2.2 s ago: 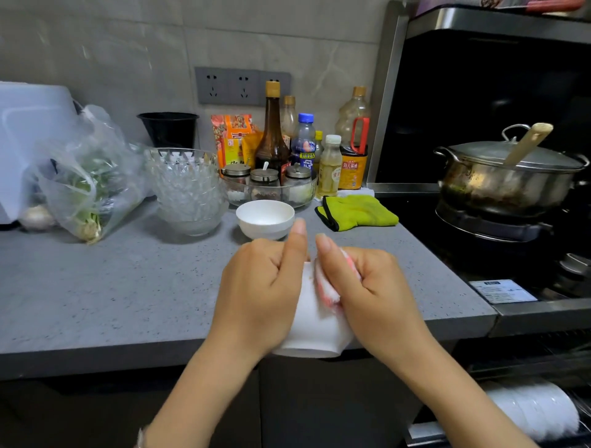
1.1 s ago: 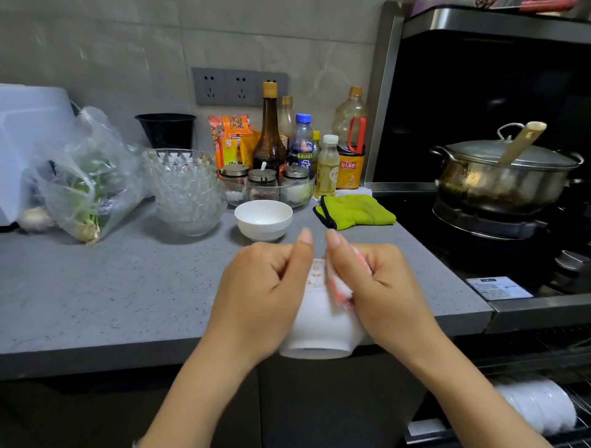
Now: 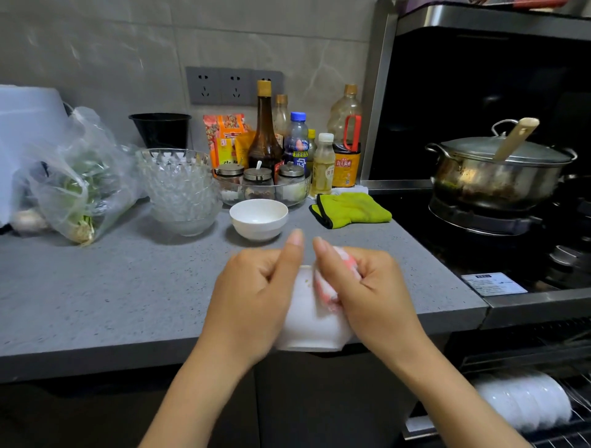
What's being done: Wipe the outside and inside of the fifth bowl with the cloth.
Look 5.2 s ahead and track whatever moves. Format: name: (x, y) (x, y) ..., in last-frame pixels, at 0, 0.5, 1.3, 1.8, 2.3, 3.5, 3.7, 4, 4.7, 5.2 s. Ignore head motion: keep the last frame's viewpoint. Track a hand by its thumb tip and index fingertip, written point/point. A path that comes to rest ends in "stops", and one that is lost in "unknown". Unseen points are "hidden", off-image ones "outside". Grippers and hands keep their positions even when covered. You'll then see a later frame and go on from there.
white bowl with gold-speckled rim: (311, 311) (315, 298) (320, 279) (317, 285) (306, 273) (304, 266) (308, 265) (300, 269) (298, 281) (300, 279)
pink and white striped cloth: (332, 279) (291, 293) (364, 271) (333, 304) (301, 330) (304, 299) (290, 307) (293, 305) (297, 319) (305, 311)
left hand: (305, 233)/(282, 293) (257, 233)/(281, 295) (276, 230)/(311, 245) (301, 300)/(317, 267) (277, 257)/(293, 256) (270, 243)/(283, 231) (283, 260)/(288, 250) (276, 245)/(283, 239) (269, 251)/(286, 244) (272, 256)/(282, 239)
right hand: (315, 239)/(331, 304) (300, 277)/(283, 232) (366, 229)/(358, 294) (333, 276)/(315, 317) (289, 341)/(277, 303) (309, 305)/(298, 288) (297, 318)/(283, 300) (304, 312)/(293, 293) (302, 320)/(292, 311) (316, 315)/(302, 300)

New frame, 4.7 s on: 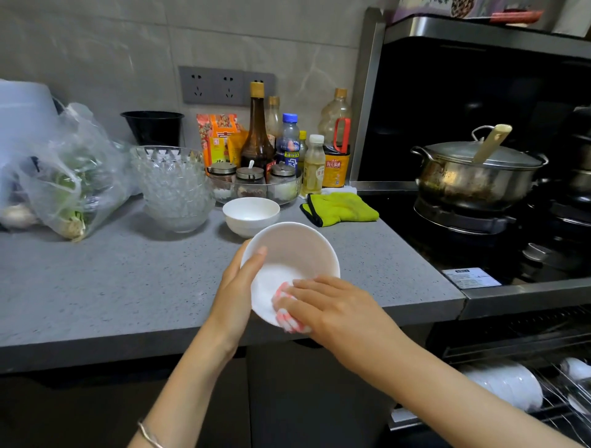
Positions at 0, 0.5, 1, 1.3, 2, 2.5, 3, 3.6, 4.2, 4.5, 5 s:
white bowl with gold-speckled rim: (290, 272) (292, 271) (293, 278) (294, 273) (299, 265) (300, 324) (293, 310) (284, 288) (297, 263) (298, 248) (304, 245)
pink and white striped cloth: (289, 309) (296, 302) (295, 312) (282, 310) (284, 312) (329, 317) (302, 321) (275, 305) (296, 285) (366, 255) (353, 276)
left hand: (263, 245)/(279, 239) (265, 249)/(275, 233) (271, 251)/(280, 239) (264, 253)/(274, 243) (283, 262)/(280, 246) (295, 282)/(304, 279) (273, 278)/(289, 277) (255, 262)/(272, 256) (243, 226)/(296, 235) (265, 235)/(313, 235) (280, 224)/(297, 211)
right hand: (293, 309)/(284, 302) (307, 305)/(294, 292) (299, 314)/(291, 300) (283, 309)/(280, 299) (280, 302)/(281, 303) (335, 321)/(309, 303) (299, 401)/(281, 339) (293, 338)/(251, 316) (290, 310)/(299, 309) (290, 290)/(291, 258) (334, 242)/(314, 246)

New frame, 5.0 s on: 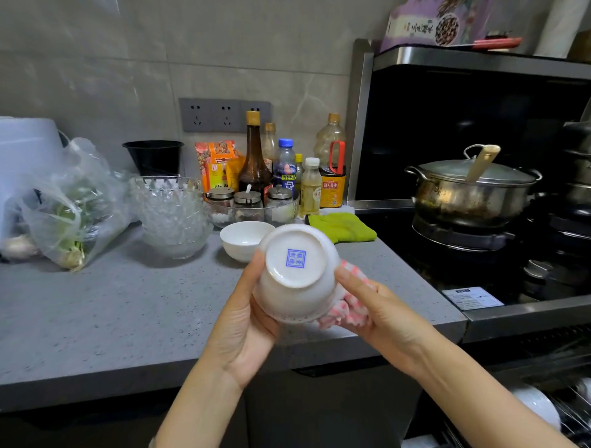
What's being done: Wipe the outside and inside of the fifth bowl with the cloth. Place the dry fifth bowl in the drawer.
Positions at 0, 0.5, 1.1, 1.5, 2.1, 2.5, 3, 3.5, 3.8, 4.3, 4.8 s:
white bowl with gold-speckled rim: (296, 273) (278, 275) (284, 272) (297, 256) (312, 260) (448, 287) outside outside (584, 394) (553, 398) (545, 402)
pink and white striped cloth: (347, 303) (308, 245) (319, 263) (346, 258) (386, 295) (399, 298) (417, 302) stops
left hand: (271, 254)/(288, 239) (269, 247)/(285, 238) (272, 249)/(286, 243) (281, 227)/(288, 225) (298, 237)/(300, 231) (455, 268)/(443, 262) outside (580, 415)/(553, 382) (571, 419)/(534, 397) (557, 446)/(527, 407) (557, 446)/(527, 407)
right hand: (325, 270)/(307, 272) (304, 273)/(292, 232) (318, 292)/(305, 256) (346, 253)/(325, 231) (382, 304)/(370, 287) (479, 279)/(449, 280) outside outside (578, 380)/(576, 370) (551, 383)/(552, 377) (530, 389)/(535, 385)

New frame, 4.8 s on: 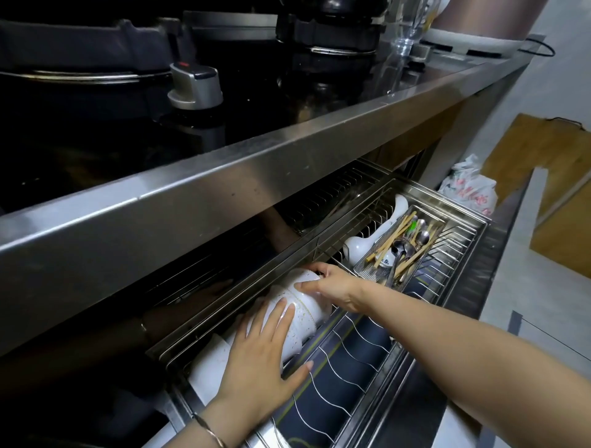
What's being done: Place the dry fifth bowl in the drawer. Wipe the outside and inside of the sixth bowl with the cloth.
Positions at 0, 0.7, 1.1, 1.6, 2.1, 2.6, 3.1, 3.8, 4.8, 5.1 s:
left hand: (309, 360)/(286, 315) (312, 359)/(292, 318) (324, 358)/(308, 297) outside/(328, 304) unknown
right hand: (289, 290)/(303, 272) (306, 286)/(304, 273) (325, 262)/(325, 258) (386, 275)/(363, 224) unknown

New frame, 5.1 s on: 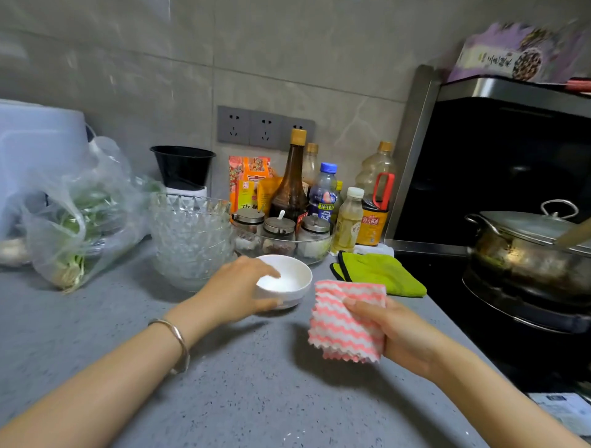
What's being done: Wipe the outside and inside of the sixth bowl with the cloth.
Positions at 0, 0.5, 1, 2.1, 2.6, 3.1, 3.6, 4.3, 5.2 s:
pink and white striped cloth: (347, 321) (352, 327) (392, 284) outside outside (464, 368) (416, 312) (452, 374) (377, 360)
white bowl with silver swirl pattern: (282, 282) (282, 283) (365, 318) hidden outside (430, 411) (388, 337) (370, 377) (370, 357)
left hand: (283, 298)/(282, 271) (283, 307)/(272, 295) (380, 328)/(375, 291) outside outside (434, 281)/(352, 347) (335, 240)/(339, 320) (296, 263)/(307, 347) (343, 266)/(364, 364)
right hand: (341, 305)/(330, 301) (347, 307)/(335, 305) (396, 272)/(361, 247) outside/(358, 419) (499, 403)/outside (435, 278)/(488, 415) (438, 263)/(382, 239) (424, 274)/(421, 355) (400, 310)/(361, 252)

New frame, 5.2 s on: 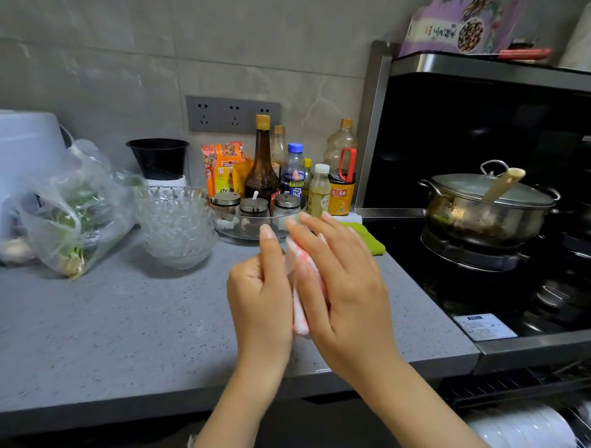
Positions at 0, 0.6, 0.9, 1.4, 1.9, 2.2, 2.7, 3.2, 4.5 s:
pink and white striped cloth: (300, 286) (362, 297) (362, 287) (308, 300) (358, 303) (365, 307) (326, 300) (349, 305) (344, 300)
white bowl with silver swirl pattern: (290, 282) (305, 307) (322, 302) (291, 297) (300, 311) (312, 316) (303, 309) (308, 309) (307, 304)
left hand: (272, 229)/(296, 292) (284, 253)/(298, 287) (307, 232)/(293, 288) (259, 227)/(283, 292) (280, 254)/(282, 281) (291, 251)/(256, 307) (280, 231)/(275, 301) (292, 246)/(288, 302) (281, 239)/(273, 302)
right hand: (308, 252)/(291, 219) (343, 236)/(338, 293) (339, 231)/(365, 306) (315, 263)/(296, 229) (345, 243)/(331, 292) (344, 240)/(354, 315) (335, 266)/(307, 241) (347, 245)/(319, 277) (342, 240)/(309, 254)

